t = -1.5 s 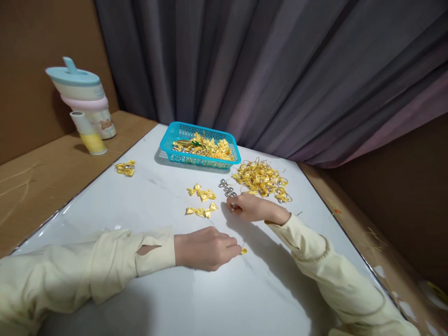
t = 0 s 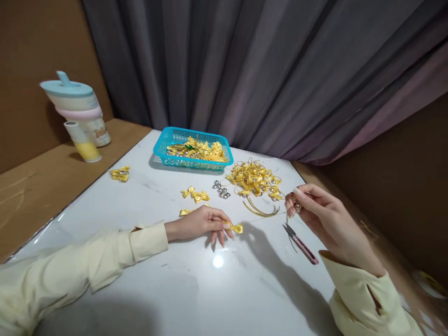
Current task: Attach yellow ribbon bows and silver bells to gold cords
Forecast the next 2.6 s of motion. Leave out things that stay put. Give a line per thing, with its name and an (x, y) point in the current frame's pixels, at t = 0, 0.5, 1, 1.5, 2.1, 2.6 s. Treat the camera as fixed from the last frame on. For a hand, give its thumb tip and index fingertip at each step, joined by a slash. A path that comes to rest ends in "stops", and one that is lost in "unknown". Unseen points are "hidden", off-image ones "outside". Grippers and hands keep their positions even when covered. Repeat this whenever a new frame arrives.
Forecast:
yellow ribbon bow: (234, 228) (233, 221) stops
small silver bell: (298, 207) (283, 230) (260, 267) (236, 234) (230, 231) (227, 237)
needle with thin thread: (286, 213) (254, 247) (253, 247) (242, 247) hidden hidden
left hand: (233, 227)/(230, 230) (231, 221)/(230, 225) (231, 219)/(230, 222) (232, 218)/(231, 220) (230, 215)/(228, 217) (231, 217)/(229, 221)
right hand: (296, 192)/(296, 199) (278, 275)/(278, 291) (287, 292)/(282, 304) (268, 243)/(266, 256) (246, 229)/(243, 236) (245, 228)/(242, 237)

